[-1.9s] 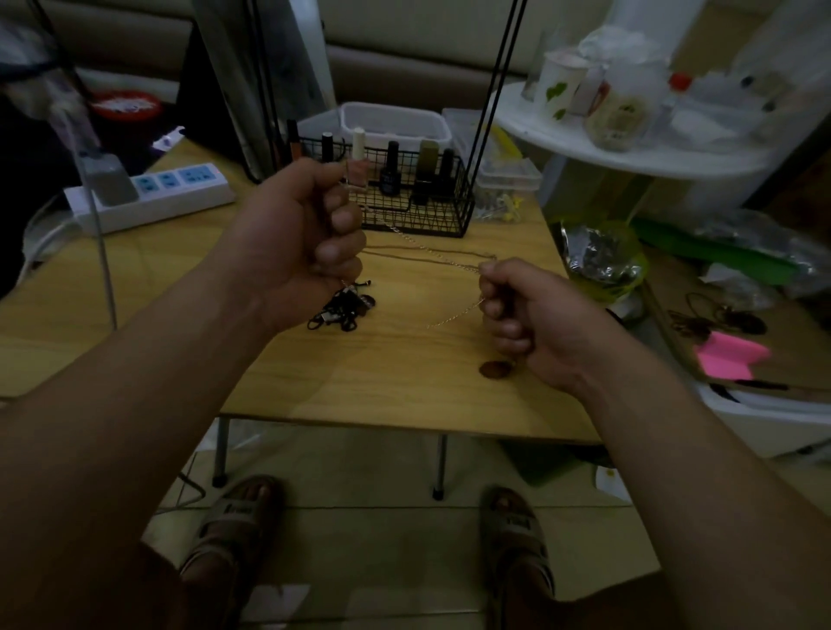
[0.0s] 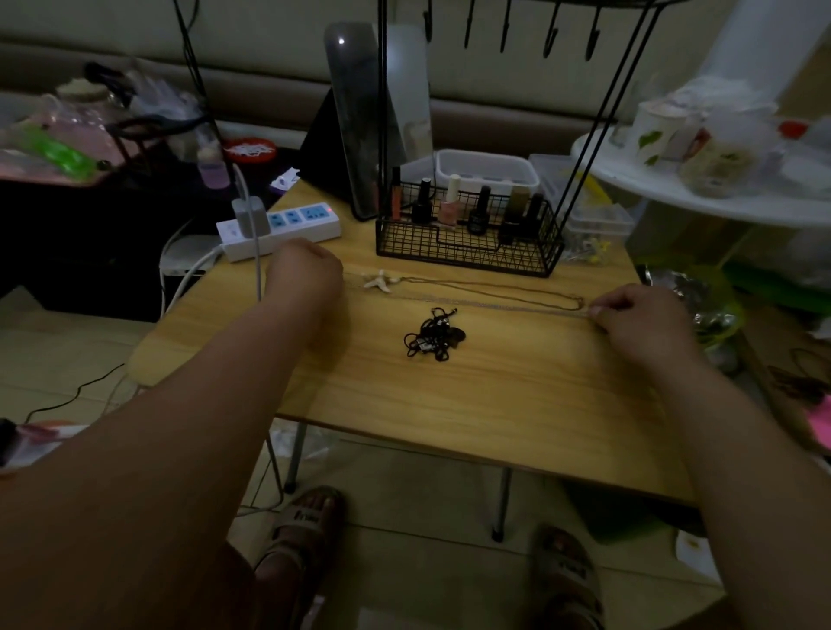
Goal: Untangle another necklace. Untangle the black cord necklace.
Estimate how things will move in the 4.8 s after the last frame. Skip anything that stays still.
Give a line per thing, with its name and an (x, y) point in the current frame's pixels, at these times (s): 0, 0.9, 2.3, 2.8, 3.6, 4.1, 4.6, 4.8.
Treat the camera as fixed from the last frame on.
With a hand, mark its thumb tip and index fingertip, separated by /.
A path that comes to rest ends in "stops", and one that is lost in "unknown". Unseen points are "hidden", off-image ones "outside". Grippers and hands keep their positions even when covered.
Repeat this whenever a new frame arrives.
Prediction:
silver chain necklace with brown oval pendant: (474, 305) (501, 304) stops
black cord necklace with black pendant: (441, 335) (443, 342) (462, 344) (475, 284) (521, 278) (548, 288) (530, 281) (530, 283)
black cord necklace with metal pendant: (426, 342) (436, 347) (459, 338) (472, 325) (459, 304) (474, 314) (534, 330) (487, 350)
left hand: (325, 263)/(334, 269) (424, 344)/(421, 341) (458, 285)/(460, 289) (466, 222)/(471, 218) (442, 289)/(445, 282) (430, 294)/(440, 290) (513, 329)/(526, 299) (496, 299)/(496, 318)
right hand: (594, 304)/(589, 304) (453, 348)/(462, 341) (515, 331)/(498, 330) (462, 360)/(464, 326) (606, 261)/(576, 270) (656, 239)/(667, 260) (564, 188)/(541, 202) (585, 183)/(560, 190)

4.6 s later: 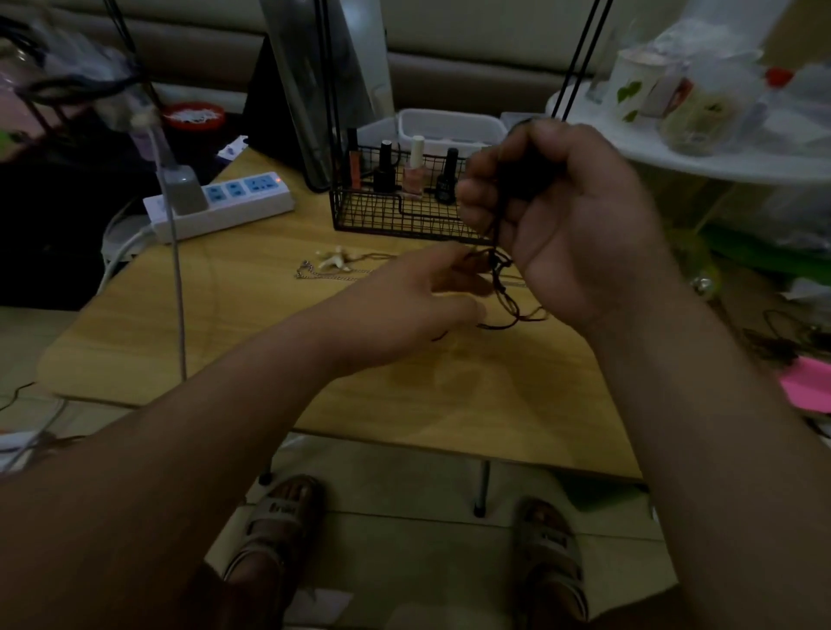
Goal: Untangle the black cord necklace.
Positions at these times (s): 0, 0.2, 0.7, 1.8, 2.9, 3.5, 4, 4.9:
black cord necklace with black pendant: (499, 253) (498, 255) (500, 238) (450, 280) (524, 241) (578, 247) (531, 271) (501, 249)
black cord necklace with metal pendant: (504, 309) (452, 334) (373, 364) (380, 319) (376, 271) (433, 320) (449, 348) (449, 348)
left hand: (481, 309)/(495, 274) (461, 275)/(462, 296) (460, 269)/(477, 300) (442, 223)/(469, 224) (401, 243)/(393, 264) (413, 296)/(405, 301) (494, 330)/(487, 288) (457, 245)/(467, 263)
right hand: (533, 140)/(506, 157) (558, 134)/(529, 142) (579, 142)/(557, 137) (432, 299)/(422, 286) (590, 205)/(583, 214) (607, 182)/(602, 213) (561, 187)/(526, 194) (515, 252)/(488, 244)

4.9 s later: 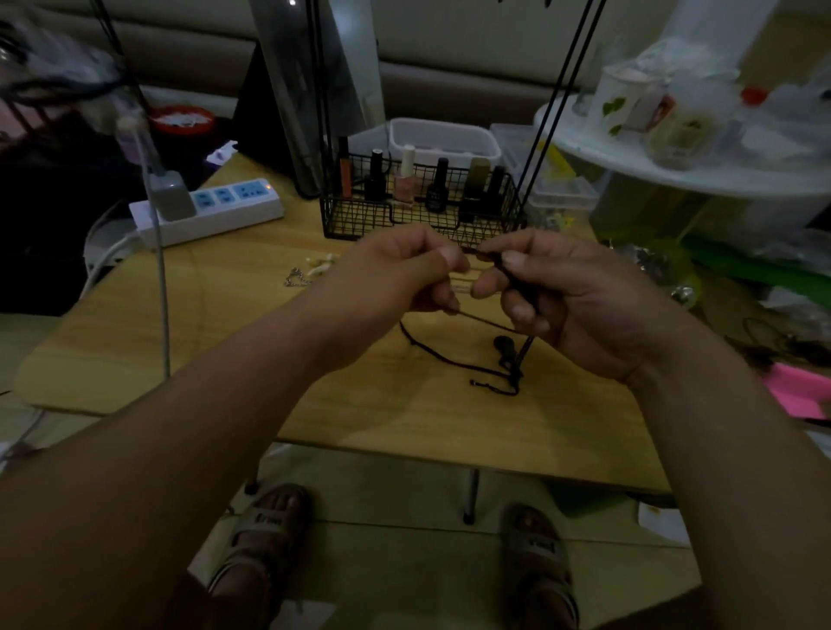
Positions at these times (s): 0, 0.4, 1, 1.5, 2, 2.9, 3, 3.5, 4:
black cord necklace with black pendant: (491, 260) (486, 261) (502, 268) (532, 230) (532, 272) (501, 258) (497, 248) (480, 241) (503, 249)
left hand: (448, 256)/(457, 273) (443, 243)/(445, 254) (439, 252)/(442, 257) (452, 254)/(477, 248) (501, 290)/(515, 264) (480, 263)/(488, 281) (474, 253)/(490, 276) (433, 204)/(450, 219) (479, 252)/(497, 275)
right hand: (504, 263)/(478, 255) (500, 270)/(487, 269) (530, 205)/(517, 225) (574, 193)/(559, 231) (555, 215)/(549, 258) (517, 270)/(493, 261) (525, 270)/(497, 252) (545, 268)/(509, 273) (504, 260)/(493, 231)

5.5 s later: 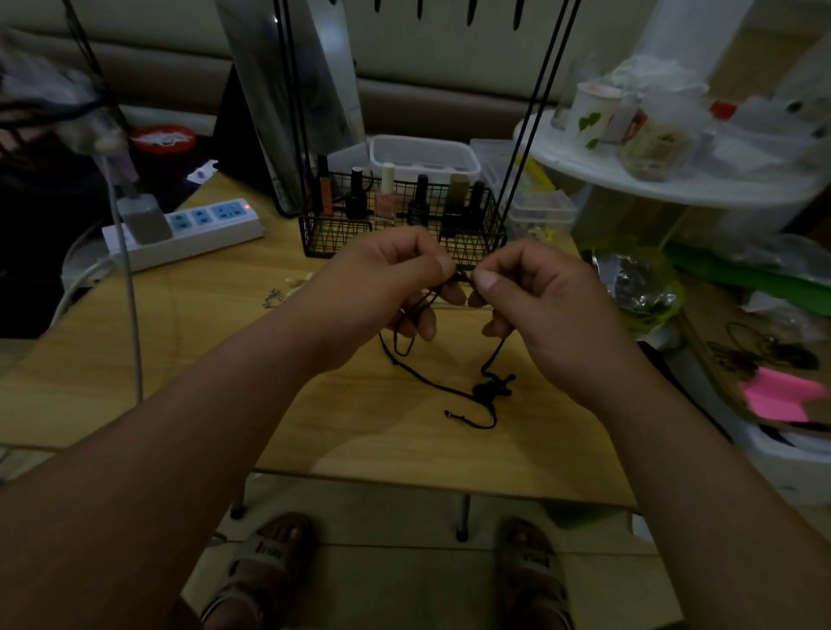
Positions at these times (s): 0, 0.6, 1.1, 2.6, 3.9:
black cord necklace with black pendant: (465, 277) (492, 296) (490, 303) (460, 310) (533, 280)
left hand: (444, 269)/(444, 279) (455, 292)/(460, 291) (471, 299)/(473, 310) (448, 293)/(448, 292) (479, 312)/(469, 305)
right hand: (482, 275)/(476, 279) (518, 260)/(503, 253) (520, 260)/(510, 257) (473, 297)/(467, 306) (577, 246)/(548, 257)

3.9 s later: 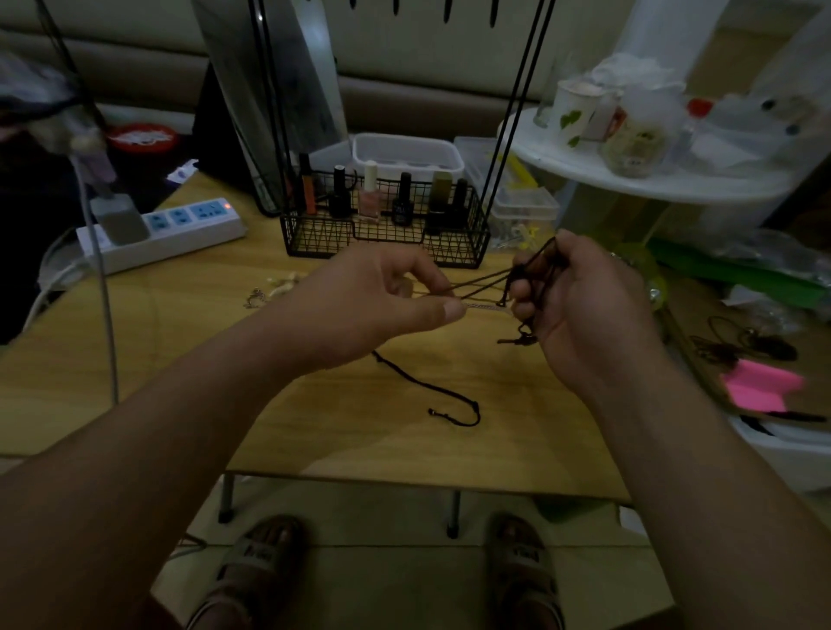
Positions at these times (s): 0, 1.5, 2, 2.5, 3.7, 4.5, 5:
black cord necklace with black pendant: (513, 275) (481, 317) (462, 278) (441, 271) (433, 289) (443, 272) (452, 269)
left hand: (459, 308)/(449, 302) (466, 318)/(468, 303) (432, 282)/(438, 302) (415, 256)/(404, 281) (409, 288)/(411, 298) (405, 275)/(405, 279) (399, 258)/(402, 278)
right hand: (556, 241)/(527, 253) (499, 265)/(485, 270) (503, 255)/(494, 259) (460, 286)/(442, 278) (448, 289)/(447, 299) (483, 261)/(484, 270) (522, 248)/(511, 256)

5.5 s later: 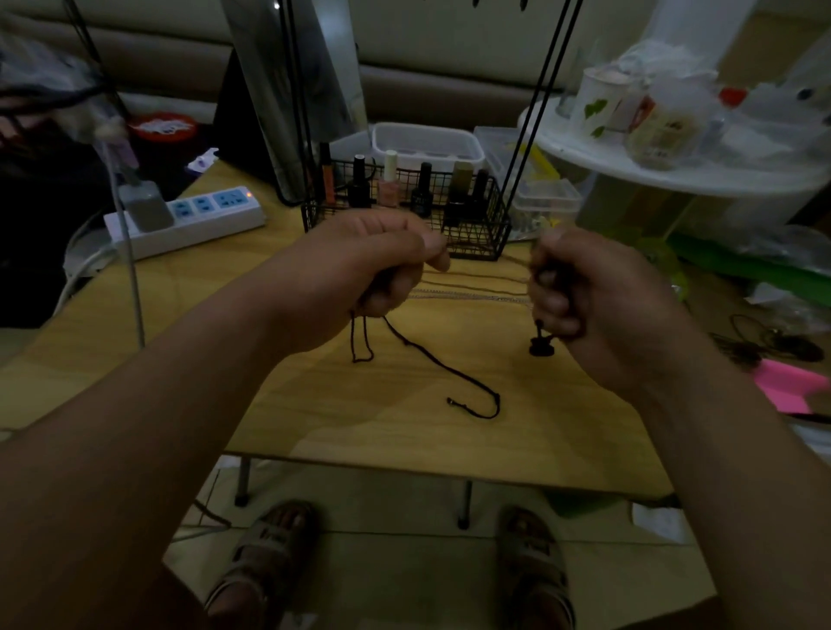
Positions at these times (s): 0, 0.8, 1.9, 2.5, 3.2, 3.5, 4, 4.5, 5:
black cord necklace with black pendant: (474, 273) (444, 388) (464, 303) (482, 298) (469, 284) (446, 265) (419, 305) stops
left hand: (428, 245)/(438, 270) (422, 398)/(427, 395) (370, 232)/(422, 247) (443, 276)/(476, 239) (427, 278)/(430, 291) (311, 207)/(320, 222) (249, 246)/(246, 239) (257, 273)/(261, 252) (249, 266)/(255, 248)
right hand: (537, 243)/(535, 265) (451, 362)/(459, 367) (578, 220)/(547, 231) (520, 250)/(496, 246) (504, 254)/(490, 265) (541, 255)/(533, 275) (542, 304)/(545, 317) (547, 311)/(532, 300) (548, 317)/(550, 307)

